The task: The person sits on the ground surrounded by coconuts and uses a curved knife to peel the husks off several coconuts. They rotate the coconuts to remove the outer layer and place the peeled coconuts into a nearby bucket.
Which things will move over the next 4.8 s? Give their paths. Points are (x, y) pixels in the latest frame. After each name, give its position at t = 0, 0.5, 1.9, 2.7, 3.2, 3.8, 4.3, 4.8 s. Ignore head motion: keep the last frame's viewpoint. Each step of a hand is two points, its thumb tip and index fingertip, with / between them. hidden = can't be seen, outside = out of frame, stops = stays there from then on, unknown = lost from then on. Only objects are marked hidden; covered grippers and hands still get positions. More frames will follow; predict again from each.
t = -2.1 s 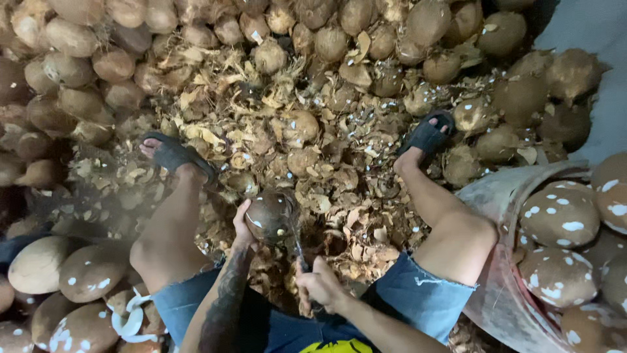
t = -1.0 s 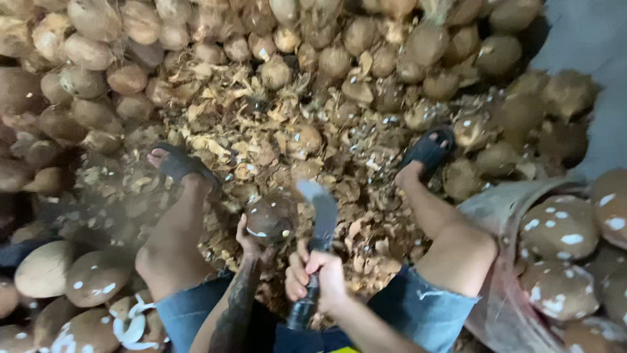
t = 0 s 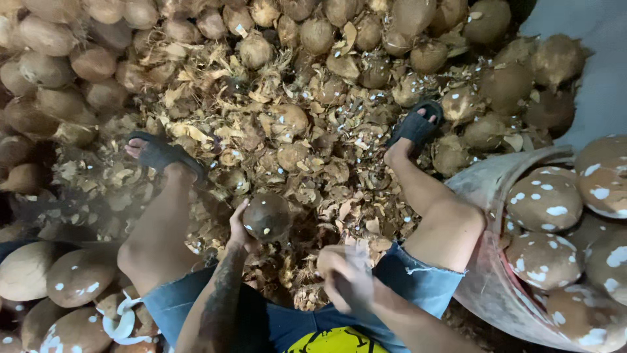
dark brown coconut with white nicks: (266, 217) (265, 218) (259, 210) (259, 212) (261, 204) (267, 222) (251, 204) (257, 210)
curved knife: (357, 275) (302, 247) (311, 228) (301, 243) (322, 246) (324, 240) (343, 214) (315, 246)
left hand: (247, 203)/(264, 206) (247, 201)/(260, 202) (238, 200)/(255, 198) (235, 201)/(252, 196) (238, 197)/(253, 191) (245, 199)/(265, 200) (218, 198)/(250, 188) (232, 199)/(249, 194)
right hand: (321, 278)/(327, 279) (308, 277)/(314, 275) (294, 281)/(303, 281) (295, 289)/(301, 283) (320, 287)/(322, 281) (321, 270)/(327, 271) (326, 266)/(335, 268) (314, 265)/(310, 268)

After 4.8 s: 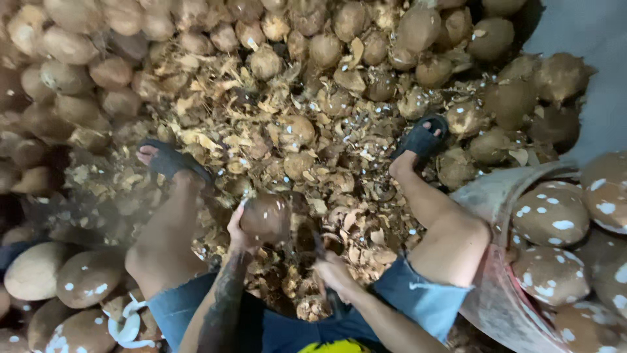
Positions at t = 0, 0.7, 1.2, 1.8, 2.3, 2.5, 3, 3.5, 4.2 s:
curved knife: (321, 257) (324, 253) (317, 249) (342, 231) (319, 244) (369, 255) (323, 235) (314, 253) (303, 249)
left hand: (242, 206)/(259, 202) (238, 208)/(255, 202) (253, 207)/(263, 203) (237, 208)/(257, 201) (229, 206)/(244, 212) (243, 207)/(256, 201) (234, 207)/(253, 200) (237, 210)/(253, 206) (242, 216)/(256, 203)
right hand: (320, 276)/(316, 279) (317, 283)/(325, 289) (319, 274)/(321, 271) (310, 284)/(318, 284) (319, 274)/(322, 280) (337, 283)/(327, 290) (317, 268)/(315, 268) (313, 283)/(315, 277) (305, 274)/(315, 279)

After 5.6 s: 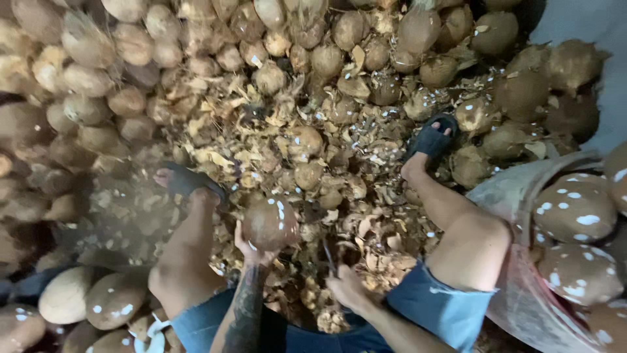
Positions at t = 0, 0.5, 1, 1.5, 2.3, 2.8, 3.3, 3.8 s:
dark brown coconut with white nicks: (270, 224) (275, 221) (272, 222) (276, 223) (281, 223) (217, 215) outside outside
curved knife: (329, 257) (309, 249) (334, 239) (331, 193) (338, 185) hidden hidden hidden
left hand: (241, 221)/(267, 211) (251, 214)/(275, 213) (247, 211)/(268, 211) (255, 209)/(274, 213) (260, 208)/(275, 210) (189, 218)/(205, 206) outside outside
right hand: (326, 281)/(328, 282) (328, 283)/(324, 273) (326, 263)/(328, 254) (330, 219)/(340, 216) (330, 198)/(336, 194) (219, 245)/(224, 194) outside/(65, 332) outside

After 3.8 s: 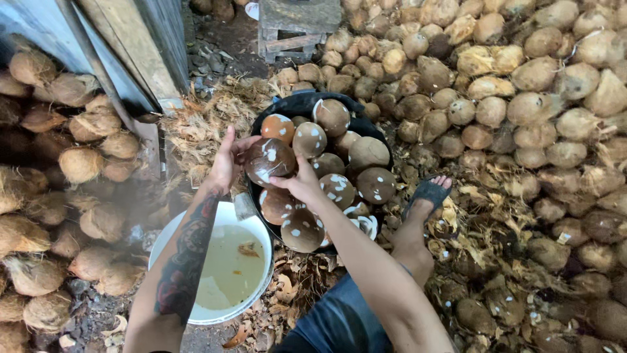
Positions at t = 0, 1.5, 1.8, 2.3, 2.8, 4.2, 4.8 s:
light tan coconut: (475, 316) (475, 316) (475, 316) (475, 316) (482, 316) (517, 347) (485, 335)
left hand: (233, 130)/(265, 139) (499, 202)/(492, 225) (513, 271)/(499, 291) (489, 329)/(482, 321) (483, 342)/(472, 308) (511, 322)/(489, 307) (479, 302)/(477, 318)
right hand: (267, 185)/(291, 151) (583, 333)/(622, 346) outside outside outside outside outside

